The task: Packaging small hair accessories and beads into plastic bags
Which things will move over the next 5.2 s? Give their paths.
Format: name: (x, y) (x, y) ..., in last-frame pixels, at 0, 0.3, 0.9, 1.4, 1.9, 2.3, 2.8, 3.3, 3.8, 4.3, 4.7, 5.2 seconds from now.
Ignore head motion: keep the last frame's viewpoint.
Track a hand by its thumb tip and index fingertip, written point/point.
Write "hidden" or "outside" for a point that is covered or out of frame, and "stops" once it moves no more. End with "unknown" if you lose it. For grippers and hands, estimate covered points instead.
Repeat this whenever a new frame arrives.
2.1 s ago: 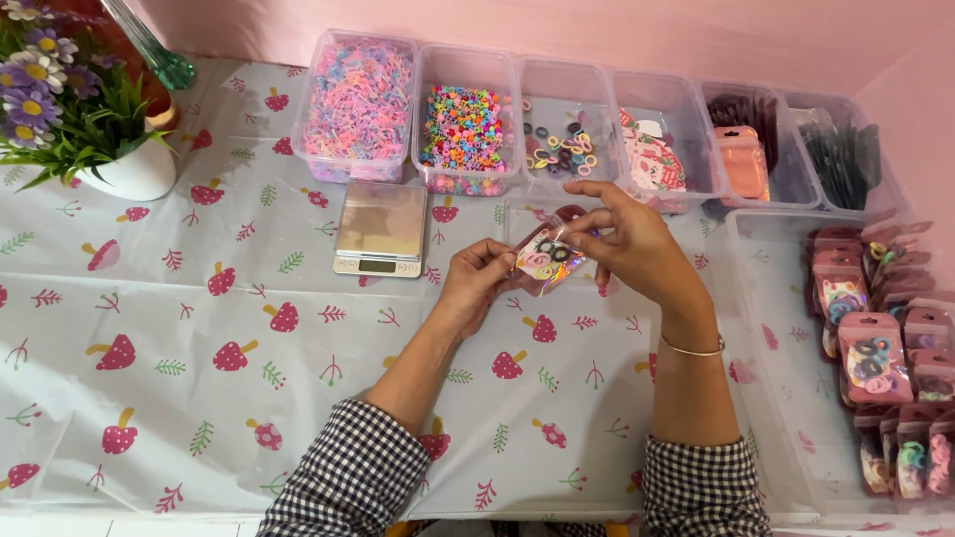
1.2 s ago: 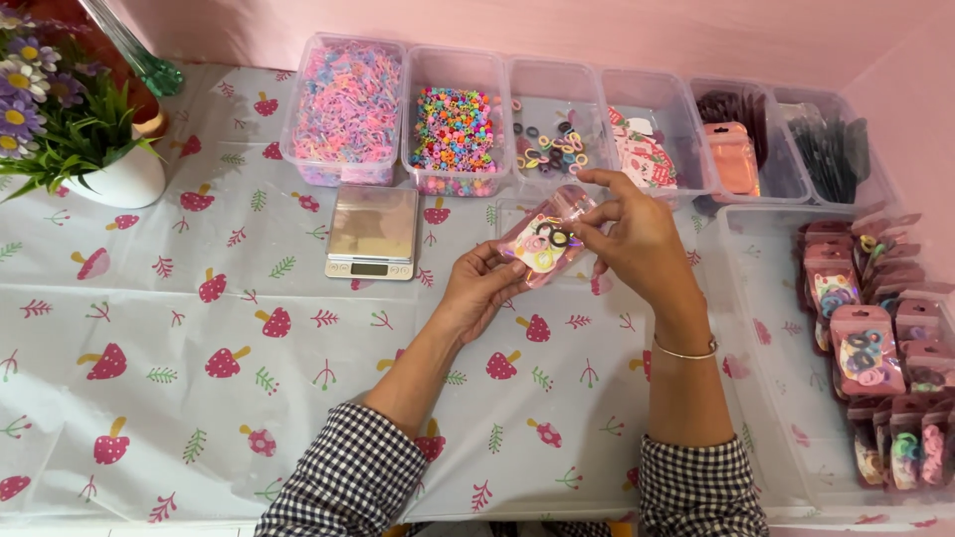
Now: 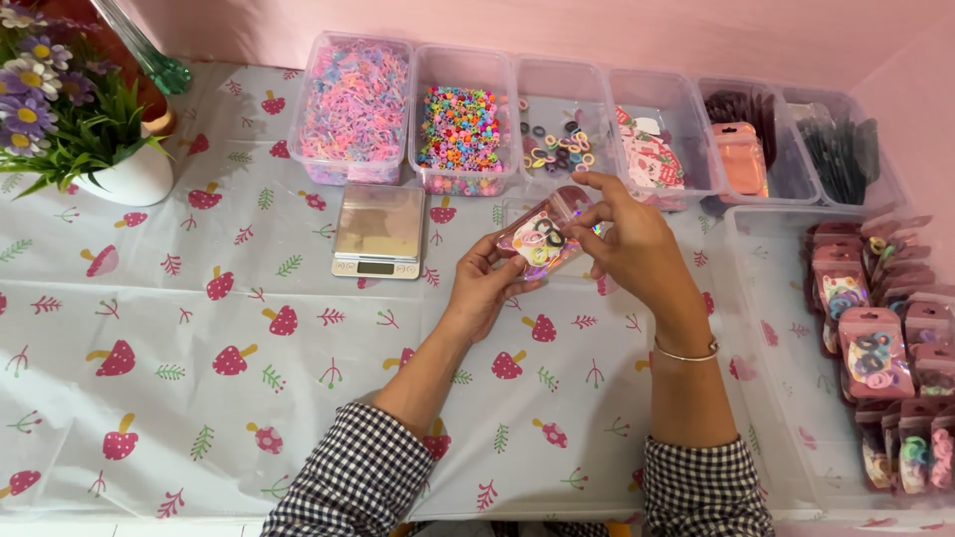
pink holographic pouch of hair ties: (548, 236) (546, 237) (547, 237) (545, 231) (552, 238) (553, 239) (550, 235) (551, 238) (548, 238) (546, 238) (543, 235) (566, 207)
left hand: (524, 258)/(519, 231) (524, 258)/(518, 233) (523, 257)/(509, 216) (516, 253)/(491, 211) (517, 254)/(517, 239) (519, 254)/(519, 241) (514, 251)/(513, 239) (515, 253)/(516, 240) (514, 253)/(515, 242) (513, 253)/(511, 237) (514, 249)/(501, 217) (577, 249)/(560, 173)
right hand: (580, 240)/(572, 184) (570, 246)/(565, 189) (574, 247)/(571, 185) (581, 243)/(581, 226) (561, 260)/(556, 241) (565, 255)/(566, 237) (580, 247)/(578, 235) (578, 251)/(575, 242) (567, 252)/(567, 237) (569, 250)/(572, 237) (572, 242)/(572, 230) (574, 227)/(573, 213)

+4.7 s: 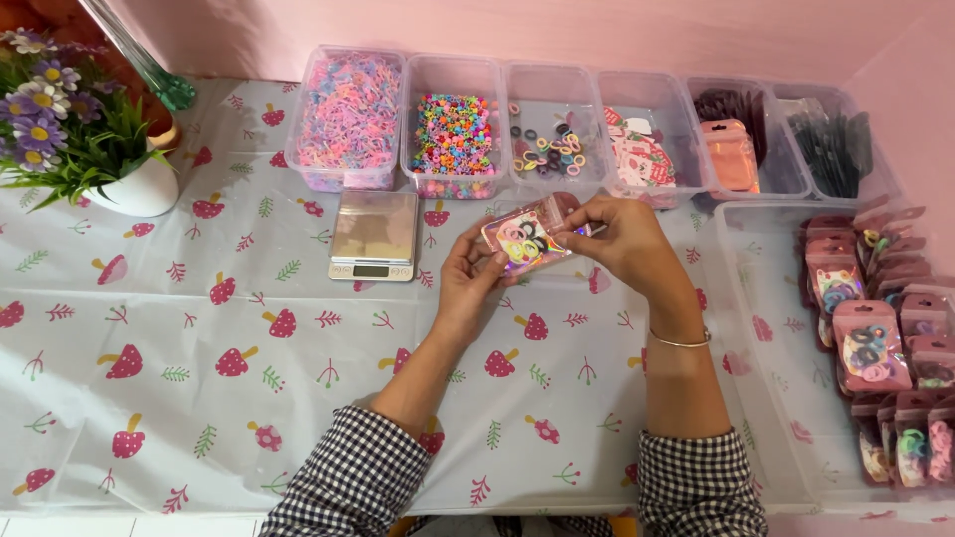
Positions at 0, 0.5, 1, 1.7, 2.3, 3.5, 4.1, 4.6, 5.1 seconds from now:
pink holographic pouch of hair ties: (533, 236) (553, 208) (561, 103) (551, 95) (546, 91) (555, 100) (560, 174) (525, 258) (523, 293)
left hand: (505, 250)/(493, 219) (566, 249)/(547, 175) (561, 134)/(550, 69) (550, 129)/(535, 63) (541, 122)/(531, 57) (551, 128)/(546, 64) (555, 206)/(556, 146) (526, 286)/(519, 228) (519, 318)/(492, 250)
right hand: (561, 242)/(561, 231) (562, 227)/(561, 214) (604, 126)/(606, 117) (556, 147)/(560, 136) (562, 143)/(568, 134) (584, 85)/(593, 64) (575, 178)/(571, 135) (538, 260)/(531, 219) (539, 325)/(521, 257)

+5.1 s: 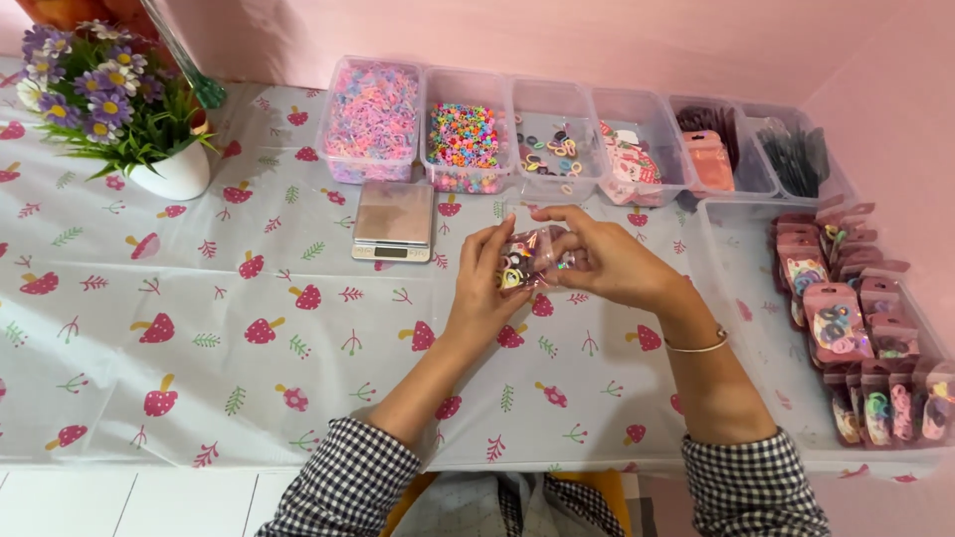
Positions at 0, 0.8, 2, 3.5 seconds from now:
left hand: (531, 285)/(510, 219) (503, 266)/(501, 265) (505, 267)/(513, 255) (522, 275)/(504, 250)
right hand: (552, 285)/(536, 225) (560, 245)/(572, 194) (570, 253)/(585, 203) (551, 266)/(554, 223)

